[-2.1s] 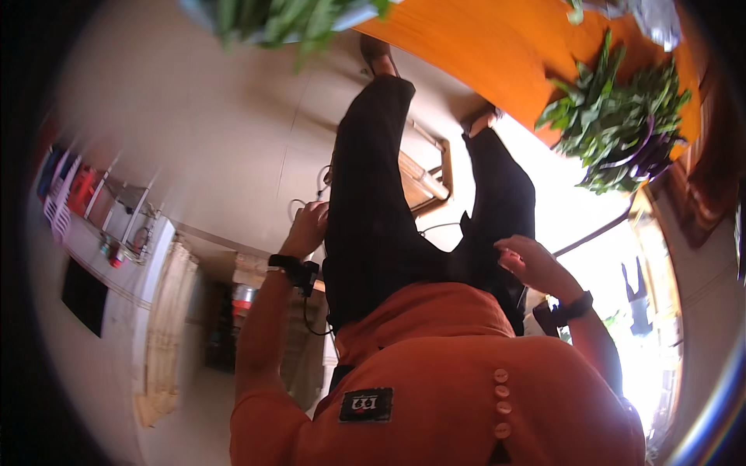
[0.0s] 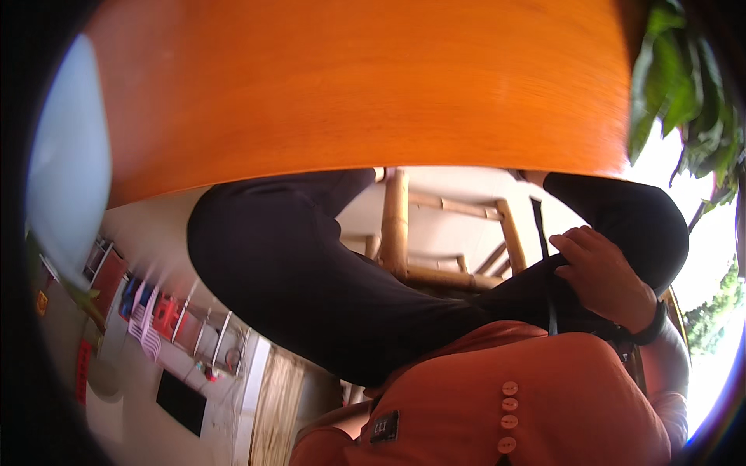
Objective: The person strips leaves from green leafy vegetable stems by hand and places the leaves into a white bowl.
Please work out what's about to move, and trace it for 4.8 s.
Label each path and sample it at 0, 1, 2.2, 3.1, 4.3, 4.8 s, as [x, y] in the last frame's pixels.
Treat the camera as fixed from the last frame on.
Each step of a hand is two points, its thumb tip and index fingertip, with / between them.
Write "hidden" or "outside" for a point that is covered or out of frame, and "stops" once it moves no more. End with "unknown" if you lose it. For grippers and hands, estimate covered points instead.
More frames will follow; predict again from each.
left hand: [358, 351]/[360, 344] [347, 315]/[350, 311] unknown
right hand: [567, 280]/[563, 267] [574, 315]/[587, 304] unknown

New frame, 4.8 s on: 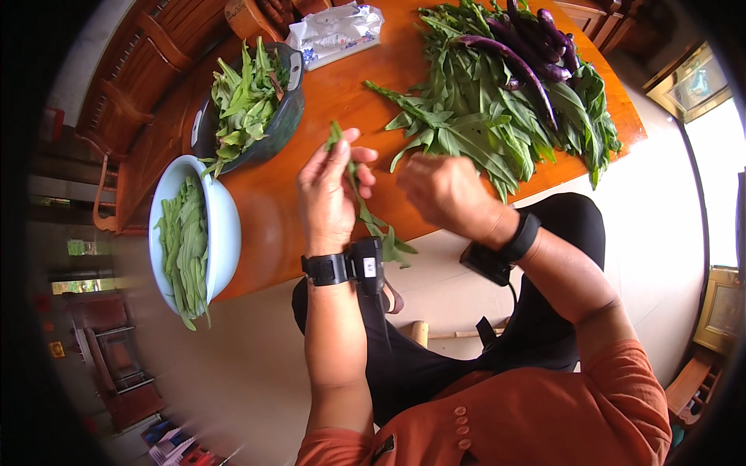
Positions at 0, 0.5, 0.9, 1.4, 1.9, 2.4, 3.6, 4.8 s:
bunch of green leafy stems: [359, 198] [408, 194] [398, 187] [405, 213] [400, 212] [373, 209] [354, 203] [358, 200]
left hand: [341, 141]/[354, 134] [408, 156]/[425, 165] [409, 159]/[406, 156] [395, 160]/[402, 163] [372, 153]/[387, 159] [330, 152]/[345, 154] [353, 149]/[366, 157] [355, 150]/[367, 153]
right hand: [411, 189]/[415, 186] [436, 148]/[415, 126] [426, 165]/[427, 150] [412, 182]/[418, 167] [393, 173]/[397, 159] [410, 200]/[419, 203] [459, 121]/[460, 124] [447, 119]/[433, 112]

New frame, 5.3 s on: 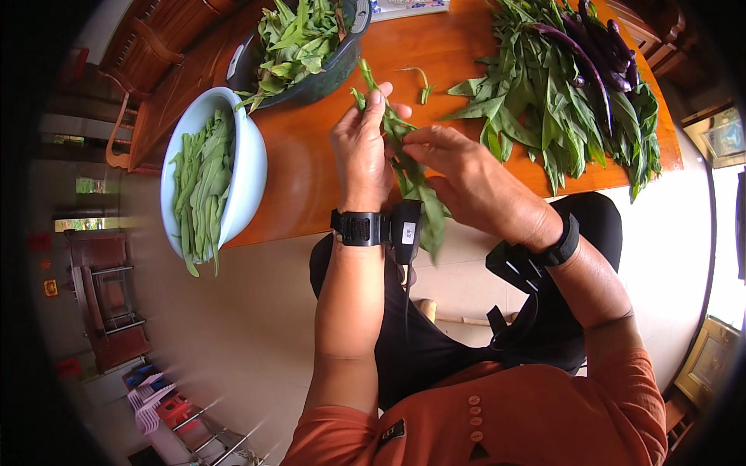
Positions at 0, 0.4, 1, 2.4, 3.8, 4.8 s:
bunch of green leafy stems: [406, 169] [439, 164] [442, 165] [417, 165] [445, 164] [444, 161]
left hand: [377, 90]/[390, 90] [456, 119]/[462, 124] [458, 119]/[463, 134] [424, 108]/[429, 121] [467, 135]/[470, 138] [455, 115]/[459, 130]
right hand: [435, 176]/[412, 148] [477, 105]/[466, 89] [467, 99]/[462, 111] [504, 109]/[488, 87] [500, 90]/[483, 68] [466, 108]/[478, 103]

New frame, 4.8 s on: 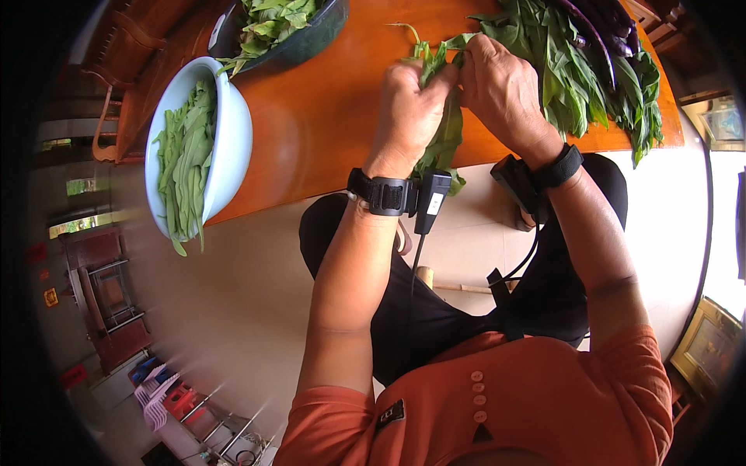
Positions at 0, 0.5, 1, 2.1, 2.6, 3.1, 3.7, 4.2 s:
bunch of green leafy stems: [441, 116] [441, 125] [451, 126] [417, 126] [415, 124] [413, 107] [444, 124] [435, 129]
left hand: [452, 69]/[456, 84] [454, 70]/[463, 83] [466, 73]/[477, 92] [425, 65]/[429, 79] [424, 64]/[430, 78] [426, 57]/[436, 61] [457, 76]/[464, 84] [445, 71]/[453, 83]
right hand: [463, 63]/[475, 58] [458, 74]/[464, 64] [512, 19]/[497, 27] [513, 63]/[513, 58] [515, 55]/[515, 44] [442, 141]/[443, 133] [529, 34]/outside [531, 51]/[513, 25]

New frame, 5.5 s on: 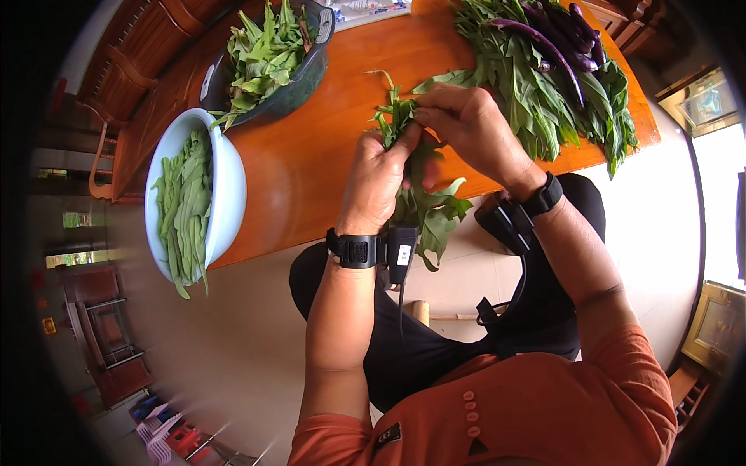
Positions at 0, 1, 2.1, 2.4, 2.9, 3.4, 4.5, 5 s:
bunch of green leafy stems: [417, 181] [387, 168] [421, 169] [424, 165] [441, 167] [442, 171] [449, 169] [388, 179]
left hand: [419, 123]/[432, 142] [343, 98]/[363, 117] [425, 105]/[424, 122] [423, 103]/[421, 108] [454, 130]/[447, 124] [456, 131]/[452, 130] [455, 124]/[460, 135] [383, 126]/[394, 132]
right hand: [426, 110]/[424, 110] [438, 131]/[433, 127] [514, 108]/[511, 112] [462, 185]/[469, 183] [496, 82]/[483, 66] [475, 116]/[473, 108] [465, 93]/[460, 102] [484, 60]/[477, 48]

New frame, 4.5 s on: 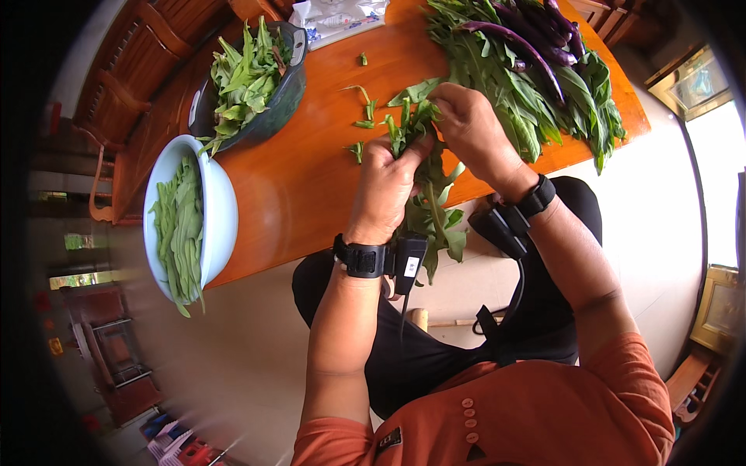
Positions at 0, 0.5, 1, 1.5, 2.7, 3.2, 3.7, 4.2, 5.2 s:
bunch of green leafy stems: [425, 181] [364, 195] [368, 192] [385, 186] [412, 188] [407, 187] [391, 185] [390, 192] [390, 195]
long green leaf: hidden hidden hidden hidden hidden hidden [464, 75] [436, 92] [439, 105]
left hand: [428, 134]/[433, 146] [355, 144]/[368, 149] [344, 128]/[359, 135] [384, 131]/[386, 140] [425, 161]/[422, 144] [417, 167]/[416, 151] [391, 138]/[397, 142] [388, 135]/[395, 144] [385, 132]/[396, 135]
right hand: [436, 102]/[434, 111] [455, 66]/[449, 54] [493, 90]/[500, 89] [498, 88]/[505, 96] [465, 114]/[458, 108] [515, 54]/[511, 41] [480, 89]/[494, 88] [462, 91]/[453, 87] [449, 102]/[457, 105]

